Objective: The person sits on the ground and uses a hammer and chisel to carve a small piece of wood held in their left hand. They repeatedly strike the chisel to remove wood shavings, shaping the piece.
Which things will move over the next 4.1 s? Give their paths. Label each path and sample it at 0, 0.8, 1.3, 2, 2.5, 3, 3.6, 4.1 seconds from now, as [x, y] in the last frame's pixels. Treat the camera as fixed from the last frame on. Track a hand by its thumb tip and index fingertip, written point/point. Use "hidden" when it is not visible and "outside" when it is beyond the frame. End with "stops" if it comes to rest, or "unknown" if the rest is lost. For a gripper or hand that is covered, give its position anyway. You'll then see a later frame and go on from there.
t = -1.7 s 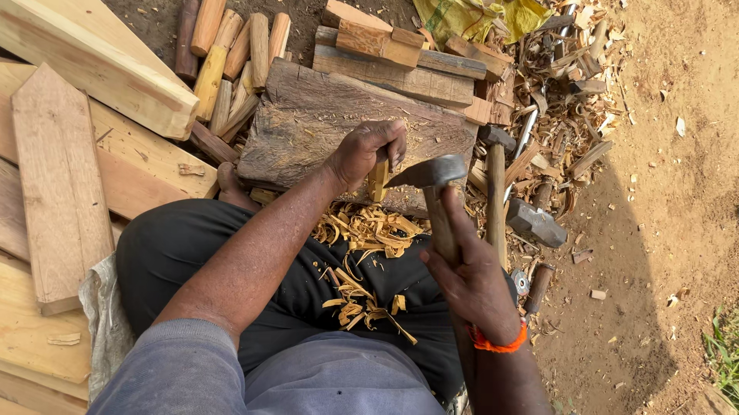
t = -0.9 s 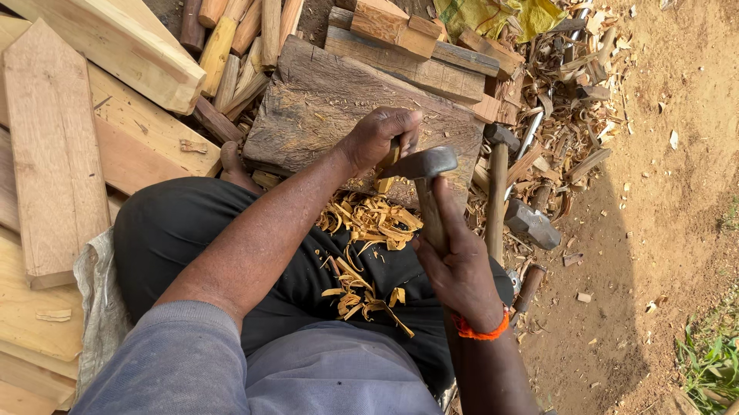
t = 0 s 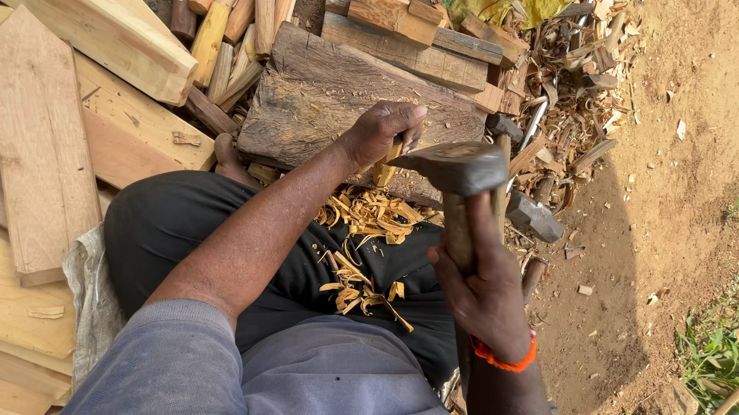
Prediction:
steel adze with wooden handle: [457, 198] [475, 194] [489, 204] [434, 182] [437, 191] [424, 195] [436, 201] [431, 192]
left hand: [421, 114]/[403, 143] [422, 114]/[405, 145] [422, 116]/[401, 145] [424, 113]/[404, 142] [421, 110]/[404, 136] [415, 106]/[398, 131] [410, 99]/[392, 126] [417, 108]/[399, 131]
right hand: [432, 249]/[472, 182] [448, 250]/[494, 182] [452, 252]/[505, 181] [418, 236]/[446, 170] [422, 240]/[453, 178] [422, 249]/[446, 188] [426, 249]/[453, 188] [414, 240]/[446, 180]

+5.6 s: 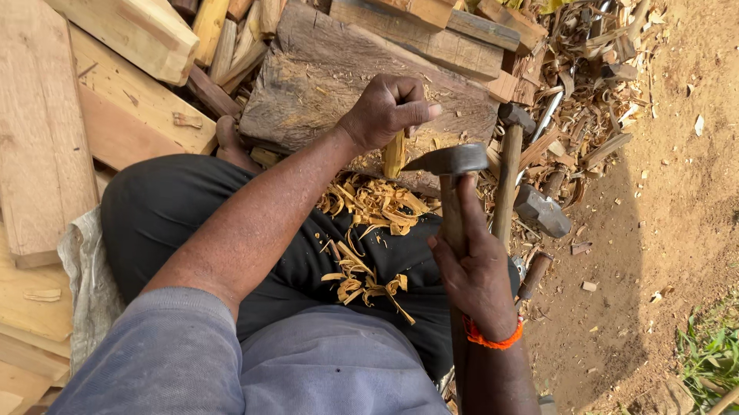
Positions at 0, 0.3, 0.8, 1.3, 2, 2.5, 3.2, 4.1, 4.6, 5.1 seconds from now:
steel adze with wooden handle: [450, 187] [435, 186] [431, 200] [435, 194] [436, 191] [420, 185] [457, 201] [452, 186] [460, 189] [462, 193]
small yellow wooden peg: [395, 151] [391, 156] [392, 166] [391, 158] [389, 157] [388, 154] [385, 141] [389, 148] [385, 153] [381, 154]
left hand: [431, 116]/[403, 126] [434, 115]/[402, 126] [435, 114]/[404, 128] [427, 108]/[403, 134] [426, 113]/[399, 131] [433, 115]/[409, 133] [386, 55]/[398, 108] [413, 86]/[388, 128] [415, 92]/[387, 132] [404, 84]/[382, 123]
right hand: [435, 244]/[468, 182] [425, 236]/[454, 170] [424, 241]/[449, 176] [424, 245]/[451, 180] [424, 243]/[451, 179] [420, 243]/[444, 176] [438, 243]/[474, 191] [434, 246]/[467, 178] [443, 248]/[479, 183] [440, 250]/[480, 187]

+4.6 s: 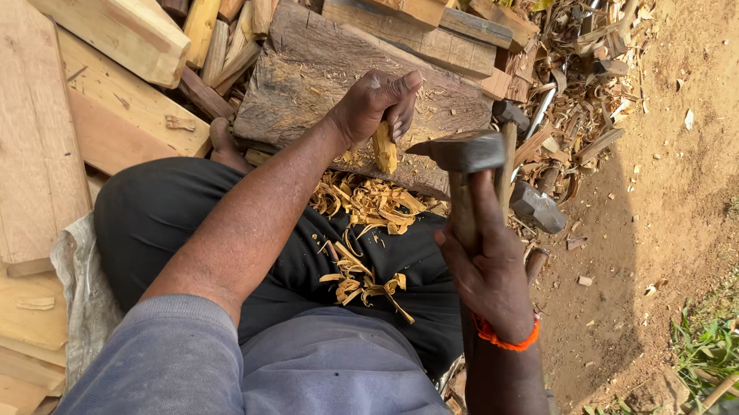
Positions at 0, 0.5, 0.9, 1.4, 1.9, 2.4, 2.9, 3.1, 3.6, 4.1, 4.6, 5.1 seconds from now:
steel adze with wooden handle: [461, 181] [462, 186] [451, 183] [441, 185] [437, 181] [413, 182] [435, 183] [449, 187] [429, 183] [469, 174] [467, 187] [465, 181]
small yellow wooden peg: [385, 145] [380, 146] [381, 144] [383, 142] [381, 145] [379, 142] [379, 144] [375, 143] [379, 145] [379, 137] [372, 163] [295, 213]
left hand: [415, 83]/[386, 124] [404, 75]/[382, 115] [401, 71]/[385, 109] [400, 65]/[385, 100] [406, 75]/[400, 104] [405, 71]/[403, 107] [398, 62]/[404, 101] [400, 66]/[403, 108] [395, 63]/[400, 105] [380, 136]/[358, 117] [369, 176]/[355, 162] [292, 220]/[306, 187]
right hand: [443, 240]/[480, 175] [440, 243]/[481, 179] [432, 238]/[465, 175] [427, 238]/[459, 172] [424, 236]/[451, 168] [412, 235]/[434, 169] [420, 232]/[448, 168] [432, 238]/[462, 176] [428, 236]/[453, 169] [445, 223]/[486, 166] [439, 223]/[490, 167] [441, 224]/[460, 173]

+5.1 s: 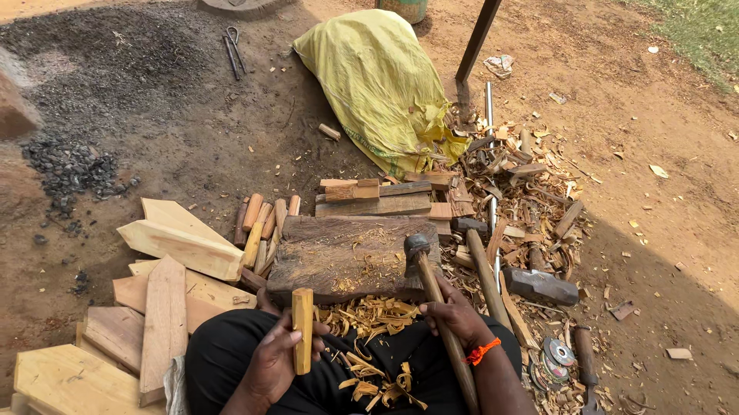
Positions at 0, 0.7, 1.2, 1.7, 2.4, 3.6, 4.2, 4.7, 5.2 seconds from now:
small yellow wooden peg: [303, 330] [340, 294] [352, 245] [356, 244] [351, 243] [342, 248] stops
left hand: [298, 331]/[309, 314] [339, 279]/[351, 270] [365, 245]/[355, 232] [367, 249]/[356, 236] [363, 251]/[352, 239] [351, 245]/[344, 237] [349, 245]/[342, 237] [349, 245]/[341, 235] [346, 244]/[339, 231]
right hand: [423, 311]/[427, 272] [426, 307]/[428, 269] [435, 310]/[424, 282] [433, 312]/[420, 287] [434, 307]/[423, 282] [434, 307]/[417, 279] [431, 301]/[419, 273] stops

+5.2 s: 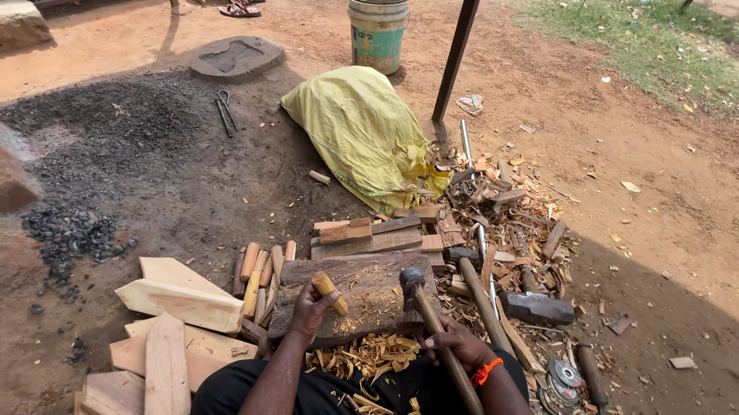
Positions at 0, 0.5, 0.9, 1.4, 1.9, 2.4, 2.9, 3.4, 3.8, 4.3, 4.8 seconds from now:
steel adze with wooden handle: [423, 304] [424, 305] [425, 308] [422, 312] [418, 298] [396, 288] [364, 268] [364, 261] [366, 272] [356, 283] [366, 273]
small yellow wooden peg: [330, 293] [339, 293] [341, 294] [339, 284] [345, 289] [339, 293] [346, 299] stops
left hand: [336, 293]/[329, 280] [346, 295]/[339, 286] [349, 298]/[342, 291] [336, 280]/[343, 270] [334, 268]/[351, 271] [330, 263]/[347, 278] [345, 271]/[355, 281] stops
right hand: [427, 343]/[415, 314] [428, 343]/[420, 315] [429, 345]/[419, 308] [426, 348]/[413, 311] [419, 338]/[415, 302] [405, 334]/[405, 279] [370, 313]/[366, 256] [370, 309]/[369, 251] [372, 317]/[370, 260] [370, 325]/[359, 274] [371, 317]/[374, 262]

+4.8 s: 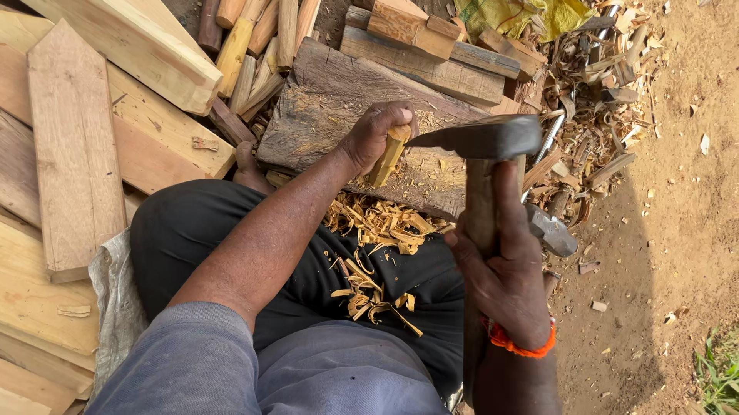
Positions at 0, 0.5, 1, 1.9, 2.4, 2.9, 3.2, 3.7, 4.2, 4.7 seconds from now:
steel adze with wooden handle: [482, 175] [467, 185] [499, 186] [455, 191] [450, 186] [448, 201] [508, 185] [532, 187] [508, 178] [493, 183]
left hand: [409, 116]/[411, 135] [404, 112]/[408, 131] [406, 115]/[409, 135] [401, 108]/[405, 130] [401, 105]/[404, 124] [405, 100]/[411, 135] [411, 117]/[410, 141] stops
right hand: [453, 239]/[507, 169] [442, 244]/[485, 178] [448, 245]/[490, 179] [437, 248]/[473, 186] [433, 246]/[467, 181] [426, 250]/[460, 194] [470, 253]/[532, 189] [477, 245]/[552, 180] [455, 238]/[513, 167] [458, 241]/[510, 172]

